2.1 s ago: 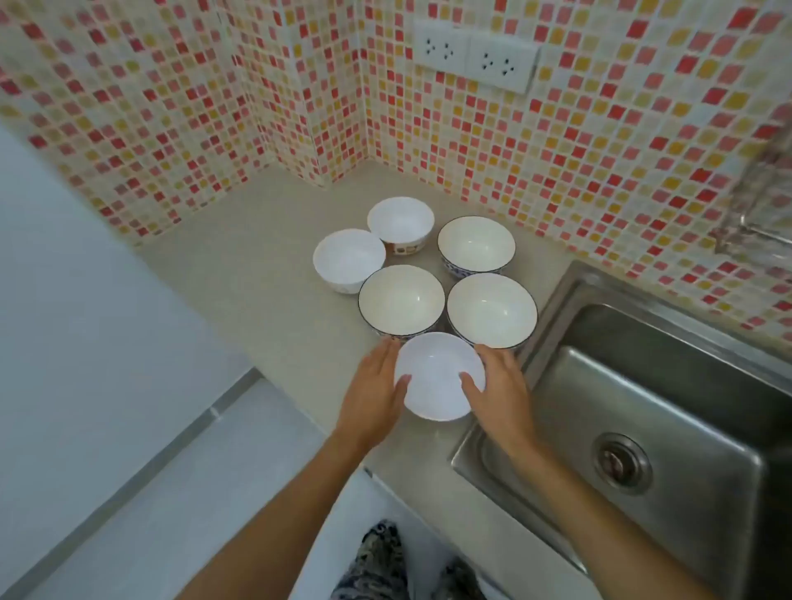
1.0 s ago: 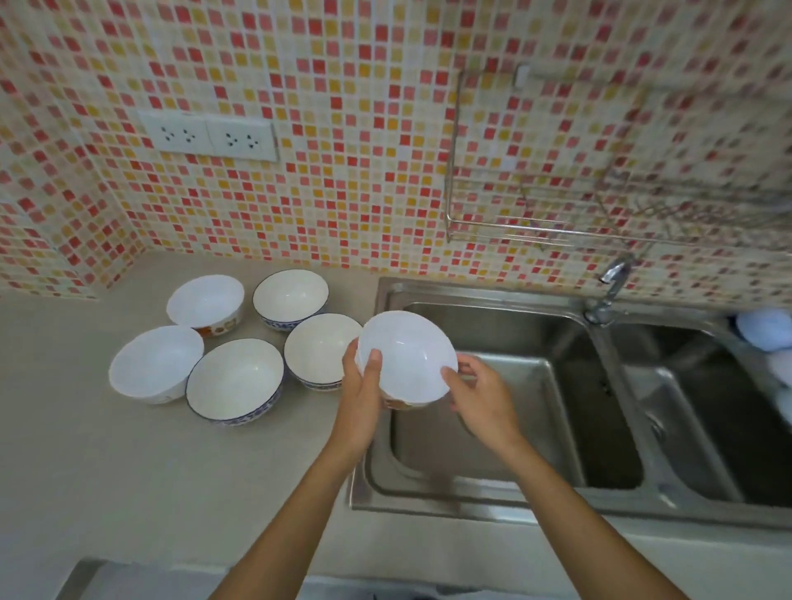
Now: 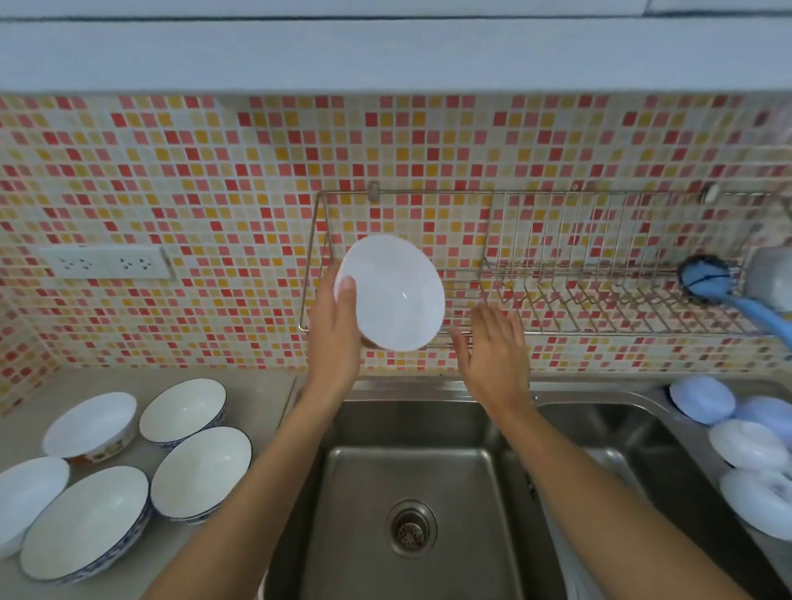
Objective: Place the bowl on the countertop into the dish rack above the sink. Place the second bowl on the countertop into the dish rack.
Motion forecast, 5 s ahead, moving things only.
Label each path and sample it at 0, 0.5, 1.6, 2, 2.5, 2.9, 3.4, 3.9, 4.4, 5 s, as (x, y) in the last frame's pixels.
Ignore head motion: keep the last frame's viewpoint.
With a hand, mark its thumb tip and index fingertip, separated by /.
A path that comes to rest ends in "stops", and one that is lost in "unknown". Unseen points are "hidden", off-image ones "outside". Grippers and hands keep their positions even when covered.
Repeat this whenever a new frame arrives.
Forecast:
white bowl with red and orange print: (390, 293) (450, 257) (439, 291) (457, 290) stops
white bowl with cartoon print: (25, 504) (25, 504) (25, 504) (25, 504) (25, 504) (25, 504) (25, 504) (42, 502) (39, 448) (231, 338)
left hand: (347, 276)/(348, 255) (461, 272)/(443, 228) (434, 283)/(424, 272) (441, 305)/(442, 277) (406, 342)/(398, 308) (266, 412)/(257, 373) outside outside outside (142, 330)/(177, 325)
right hand: (455, 327)/(478, 316) (466, 323)/(482, 309) (467, 323)/(479, 307) (469, 325)/(480, 309) (451, 350)/(481, 317) (323, 404)/(329, 375) (65, 483)/(81, 451) (41, 491)/(65, 483) (37, 462)/(53, 446) (294, 338)/(303, 315)

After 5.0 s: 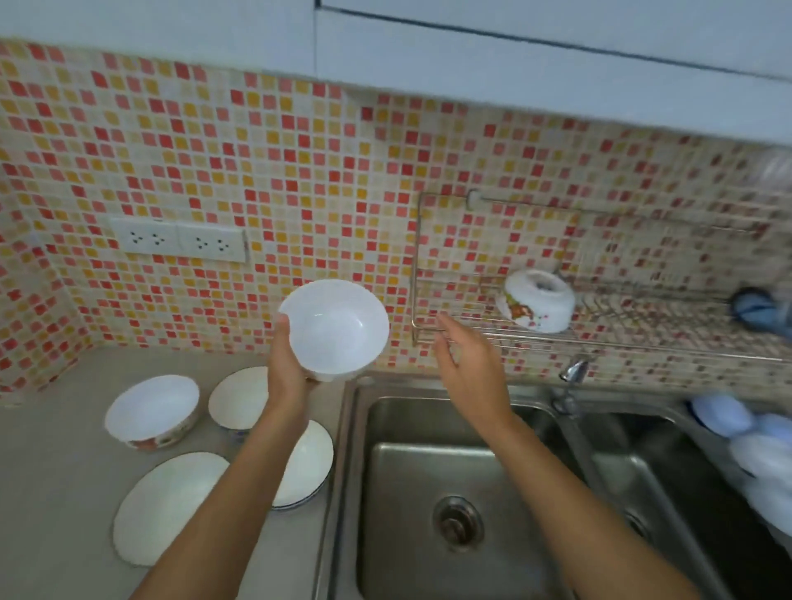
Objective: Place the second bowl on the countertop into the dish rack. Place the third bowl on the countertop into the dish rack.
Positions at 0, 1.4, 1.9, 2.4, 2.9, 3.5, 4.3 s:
white bowl with cartoon print: (333, 329) (461, 291) (459, 295) (451, 291) stops
white bowl with red and green print: (153, 412) (153, 412) (153, 412) (153, 412) (153, 412) (153, 412) (149, 394)
left hand: (280, 316)/(297, 312) (481, 319)/(476, 264) (477, 297)/(472, 279) (476, 314)/(468, 292) (476, 337)/(462, 301) (167, 399)/(144, 373) (117, 417)/(109, 414)
right hand: (436, 335)/(437, 314) (524, 328)/(521, 319) (521, 330)/(520, 320) (514, 343)/(525, 322) (511, 348)/(531, 320) (248, 419)/(258, 384) (147, 420)/(188, 376)

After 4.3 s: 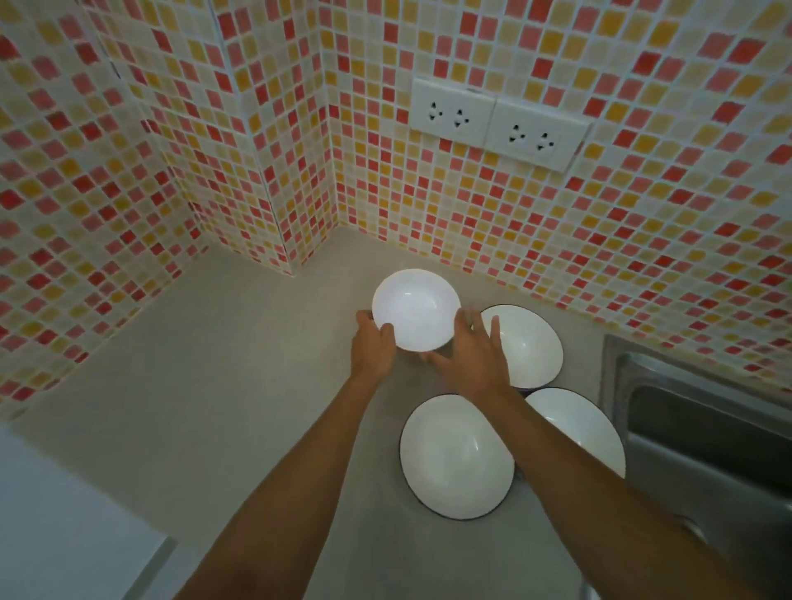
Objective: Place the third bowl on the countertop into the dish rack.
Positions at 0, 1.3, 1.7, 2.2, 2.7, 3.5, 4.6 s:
white bowl with red and green print: (416, 310) outside outside outside outside outside outside
left hand: (387, 327)/(374, 318) outside outside outside outside outside outside
right hand: (420, 344)/(457, 303) outside outside outside outside outside outside

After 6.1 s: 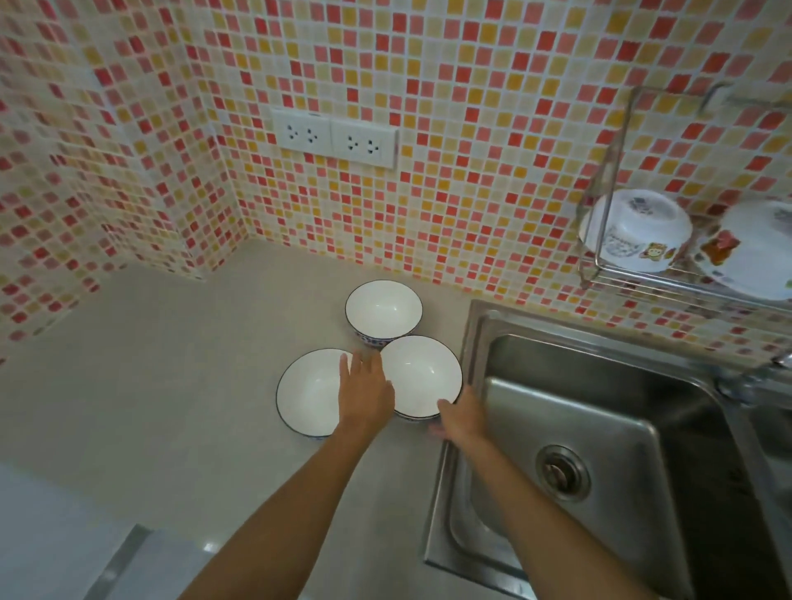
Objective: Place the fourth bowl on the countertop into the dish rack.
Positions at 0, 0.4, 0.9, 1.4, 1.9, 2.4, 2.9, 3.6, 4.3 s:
bowl with blue floral bands: (420, 377) (435, 377) (489, 377) (572, 324) (667, 267) (749, 168) (733, 137) (684, 213) (671, 238)
left hand: (386, 377)/(375, 349) (410, 361)/(397, 342) (442, 343)/(457, 346) (516, 280)/(524, 280) (630, 217)/(620, 216) (784, 96)/(739, 86) (775, 144)/(753, 88) (723, 230)/(720, 187) (700, 285)/(722, 205)
right hand: (439, 405)/(448, 387) (469, 410)/(463, 388) (546, 386)/(555, 375) (765, 296)/outside (768, 303)/(786, 282) (763, 300)/(783, 280) (764, 301)/(781, 278) (768, 301)/(779, 279) (768, 301)/(775, 282)

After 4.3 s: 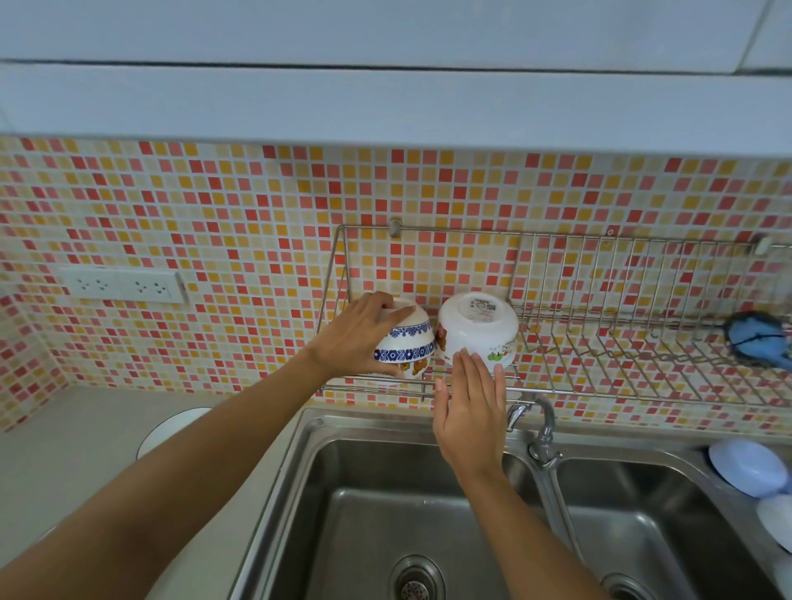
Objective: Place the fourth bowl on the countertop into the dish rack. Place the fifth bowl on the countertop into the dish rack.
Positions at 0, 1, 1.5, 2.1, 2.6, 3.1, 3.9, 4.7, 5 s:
bowl with blue floral bands: (398, 333) (377, 331) stops
large blue-patterned bowl: (53, 563) (53, 563) (53, 563) (53, 563) (68, 567) (148, 505) (315, 417) (439, 280) (462, 252)
left hand: (404, 372)/(407, 305) (391, 358)/(379, 315) (356, 400)/(350, 359) (25, 563)/outside (12, 573)/(35, 587) (91, 475)/(143, 470) (247, 397)/(280, 380) (429, 236)/(422, 218) (470, 252)/(462, 221)
right hand: (446, 378)/(461, 359) (450, 347)/(476, 309) (427, 389)/(453, 360) (127, 569)/(179, 509) (115, 581)/(140, 537) (190, 532)/(210, 485) (473, 382)/(486, 369) stops

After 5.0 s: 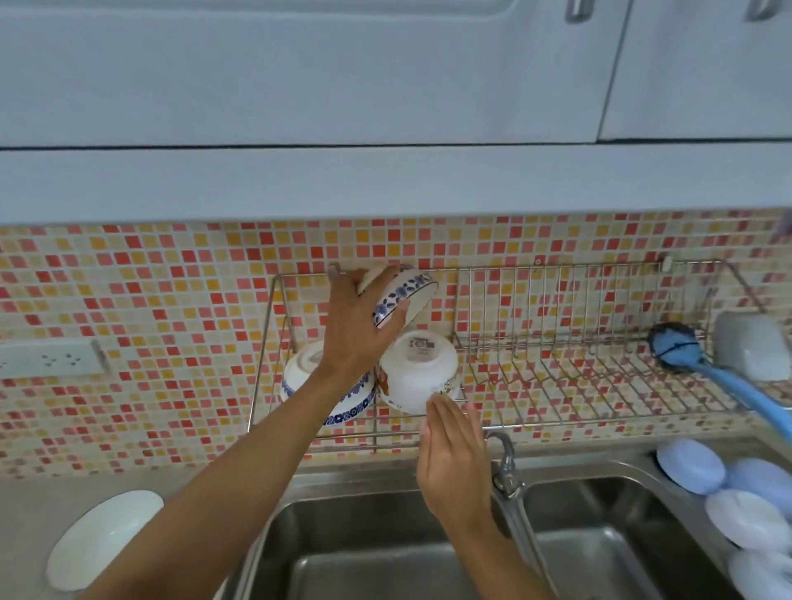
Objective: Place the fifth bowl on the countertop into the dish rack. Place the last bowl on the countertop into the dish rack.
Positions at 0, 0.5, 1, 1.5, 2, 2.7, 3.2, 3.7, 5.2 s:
large blue-patterned bowl: (398, 297) (422, 338) (426, 350) (424, 366) stops
small blue-patterned bowl: (101, 538) (101, 538) (101, 538) (101, 538) (101, 538) (101, 538) (101, 538) (101, 538) (88, 559)
left hand: (405, 297)/(396, 265) (435, 355)/(436, 322) (439, 373)/(446, 338) (431, 415)/(442, 349) (432, 409)/(418, 353) (381, 380)/(344, 349) (343, 407)/(319, 362) (222, 526)/(209, 469) (20, 550)/(77, 541)
right hand: (427, 424)/(434, 406) (427, 425)/(431, 405) (440, 428)/(468, 396) (458, 403)/(489, 370) (460, 415)/(475, 385) (451, 408)/(464, 368) (422, 407)/(434, 353) (264, 496)/(297, 440) (115, 585)/(135, 555)

